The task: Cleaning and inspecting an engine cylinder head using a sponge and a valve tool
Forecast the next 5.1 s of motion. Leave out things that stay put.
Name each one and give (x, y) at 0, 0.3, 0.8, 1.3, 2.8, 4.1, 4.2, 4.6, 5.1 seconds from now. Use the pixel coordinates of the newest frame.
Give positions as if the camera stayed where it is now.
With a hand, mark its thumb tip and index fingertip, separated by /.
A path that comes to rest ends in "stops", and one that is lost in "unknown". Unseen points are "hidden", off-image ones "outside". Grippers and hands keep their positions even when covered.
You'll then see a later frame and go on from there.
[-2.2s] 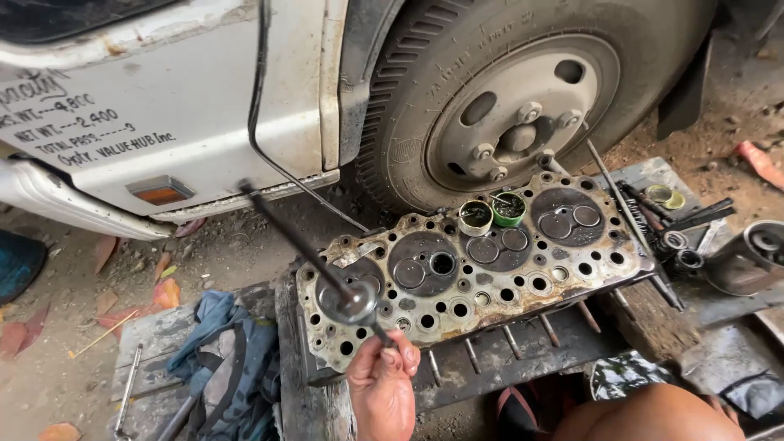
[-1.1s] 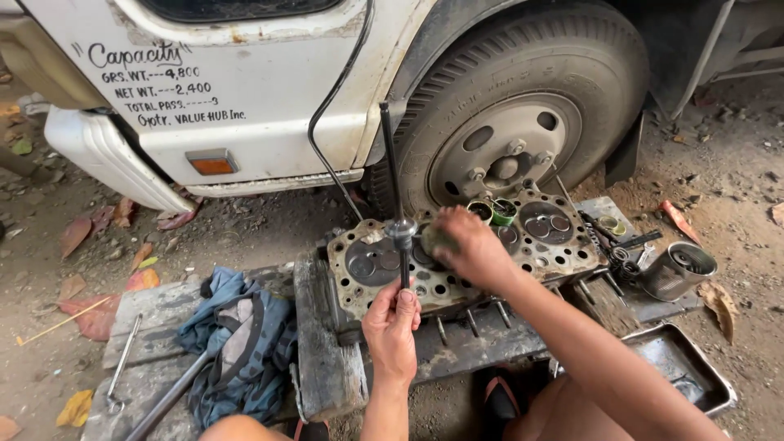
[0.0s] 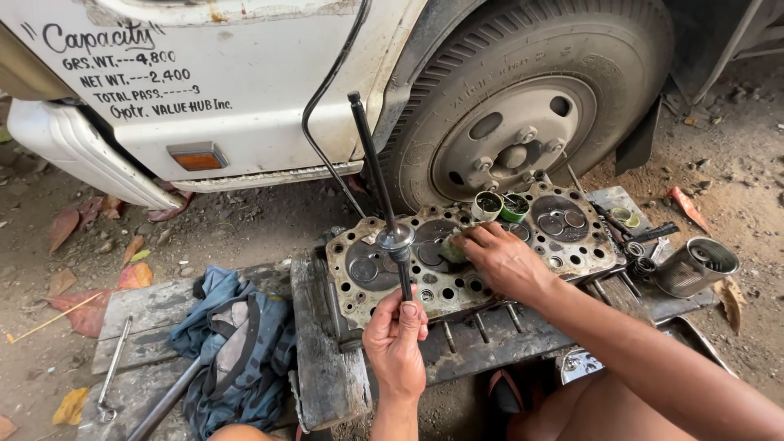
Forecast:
engine valve on black suction lapping stick: (394, 236) (399, 238) (390, 237) (392, 236) (387, 239) (388, 244) (388, 244) (390, 245) (378, 254)
dirty green sponge: (454, 247) (452, 247) (465, 248) (496, 261) (452, 256) (447, 248) (445, 248) (491, 254) (534, 192)
right hand: (475, 258)/(454, 237) (477, 259)/(466, 252) (477, 256)/(472, 253) (515, 239)/(507, 231) (467, 278)/(456, 247) (455, 259)/(464, 264) (456, 258)/(461, 264) (517, 255)/(489, 249) (544, 210)/(530, 182)

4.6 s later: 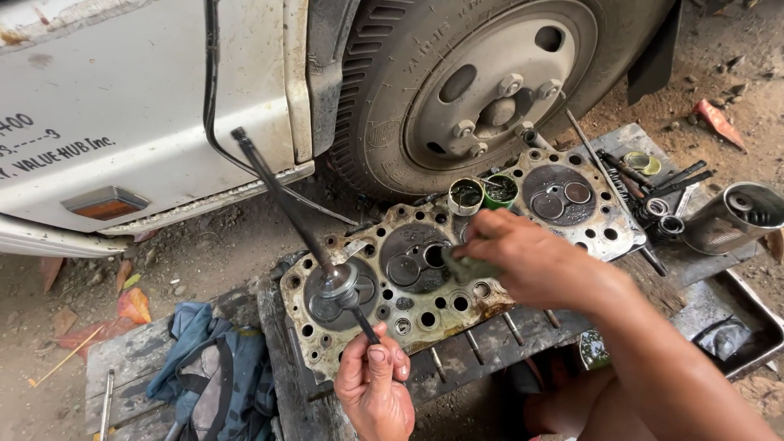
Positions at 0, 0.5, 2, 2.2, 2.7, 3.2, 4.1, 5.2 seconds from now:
engine valve on black suction lapping stick: (337, 281) (318, 303) (393, 276) (390, 277) (386, 268) (388, 262) (370, 265) (360, 267)
dirty green sponge: (466, 263) (503, 195) (436, 269) (434, 271) (429, 272) (428, 264) (416, 266) (404, 286)
left hand: (381, 351)/(383, 330) (380, 355)/(382, 334) (378, 356)/(370, 352) (373, 354)/(362, 340) (356, 342)/(344, 341) (356, 332)/(352, 323) (343, 327)/(334, 313) (330, 315)/(316, 305)
right hand: (498, 262)/(463, 257) (519, 217)/(496, 182) (430, 299)/(413, 266) (427, 300)/(412, 266) (420, 299)/(410, 278) (418, 289)/(408, 250) (407, 289)/(390, 254) (404, 306)/(383, 282)

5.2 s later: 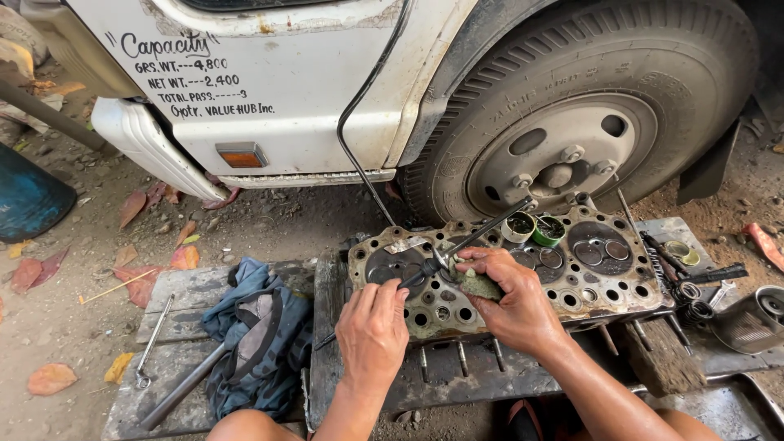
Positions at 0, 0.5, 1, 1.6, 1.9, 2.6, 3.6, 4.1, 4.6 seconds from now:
engine valve on black suction lapping stick: (439, 260) (436, 258) (405, 239) (443, 287) (466, 317) (467, 293) (406, 256) (399, 306) (422, 314)
dirty green sponge: (474, 282) (472, 285) (468, 270) (500, 257) (499, 254) (479, 270) (476, 274) (508, 255) (500, 266)
left hand: (403, 291)/(395, 279) (400, 288)/(391, 279) (378, 277)/(370, 272) (421, 319)/(428, 317) (443, 348)/(452, 352) (436, 330)/(447, 357) (393, 303)/(405, 316) (387, 333)/(404, 344) (405, 341)/(417, 344)
right hand: (469, 299)/(458, 273) (464, 302)/(457, 274) (469, 287)/(467, 260) (516, 256)/(502, 232) (524, 264)/(509, 228) (503, 271)/(482, 263) (501, 263)/(475, 263) (530, 250)/(505, 229) (523, 262)/(498, 243)

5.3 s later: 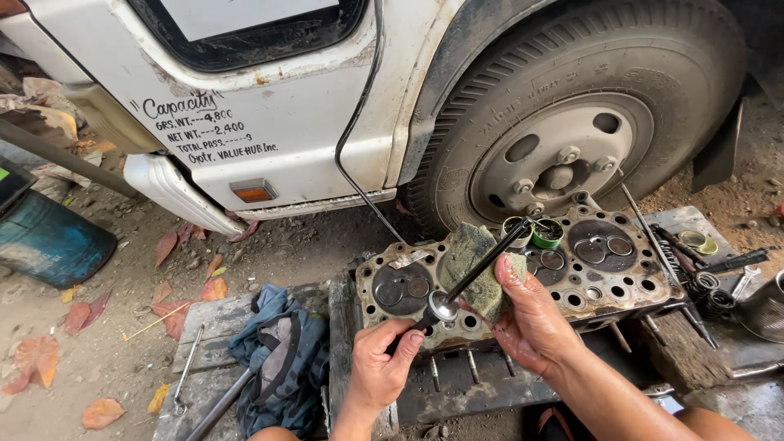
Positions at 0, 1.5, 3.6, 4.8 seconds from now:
engine valve on black suction lapping stick: (441, 306) (373, 278) (376, 311) (386, 305)
dirty green sponge: (479, 269) (499, 255) hidden hidden
left hand: (426, 335)/(426, 333) (377, 315)/(384, 313) (377, 341)/(391, 340) (381, 337)/(397, 338)
right hand: (502, 264)/(476, 261) (520, 257)/(497, 257) (703, 419)/(716, 439) (703, 258)/(666, 268)

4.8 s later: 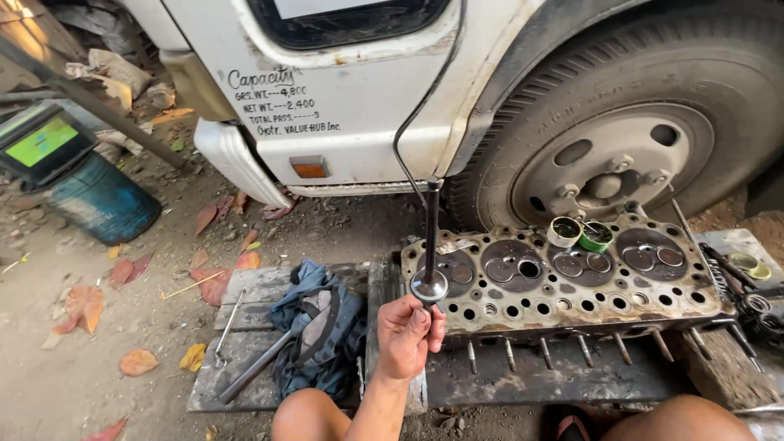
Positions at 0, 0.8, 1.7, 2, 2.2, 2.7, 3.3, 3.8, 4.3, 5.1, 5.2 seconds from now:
engine valve on black suction lapping stick: (429, 285) (410, 274) (433, 288) (432, 290) (432, 292) (434, 291) (431, 290) (428, 269) (430, 252) (434, 261) (435, 261)
left hand: (422, 314)/(435, 317) (407, 304)/(415, 310) (422, 314)/(432, 320) (423, 315)/(434, 322) (422, 316)/(435, 323) (424, 316)/(435, 323) (419, 313)/(435, 324) (420, 304)/(440, 317) (425, 295)/(441, 305) (431, 297)/(434, 293) (432, 296)/(432, 292)
right hand: (746, 277)/(704, 285) (517, 289)/(516, 271) (443, 307)/(448, 286) (448, 308)/(449, 289) (452, 307)/(451, 292) (446, 314)/(452, 290) (455, 298)/(453, 291) (450, 298)/(442, 274) (446, 302)/(437, 267) (453, 305)/(445, 272) (453, 305)/(446, 272)

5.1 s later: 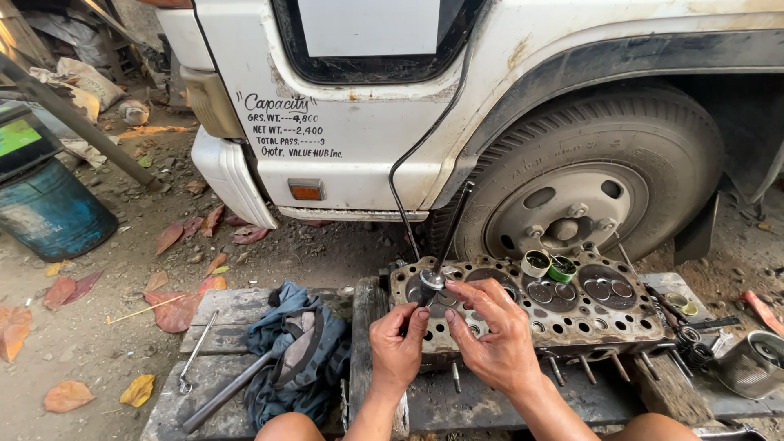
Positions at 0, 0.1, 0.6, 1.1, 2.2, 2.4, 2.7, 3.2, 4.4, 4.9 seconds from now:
engine valve on black suction lapping stick: (431, 281) (433, 280) (433, 280) (441, 283) (655, 282) (659, 286) (656, 289) (657, 292) (645, 294) (625, 312)
left hand: (429, 313)/(429, 311) (429, 312)/(428, 310) (428, 311)/(421, 306) (433, 312)/(423, 308) (556, 265)/(551, 263) (544, 279)/(538, 273) (542, 279)/(536, 275) (544, 280)/(544, 279) (570, 269)/(563, 276) (609, 309)/(600, 307)
right hand: (452, 316)/(447, 286) (452, 317)/(448, 286) (451, 323)/(447, 290) (455, 311)/(454, 292) (684, 250)/(674, 250) (683, 260)/(674, 262) (684, 265)/(675, 265) (686, 266)/(676, 266) (671, 271)/(662, 267) (642, 287)/(626, 284)

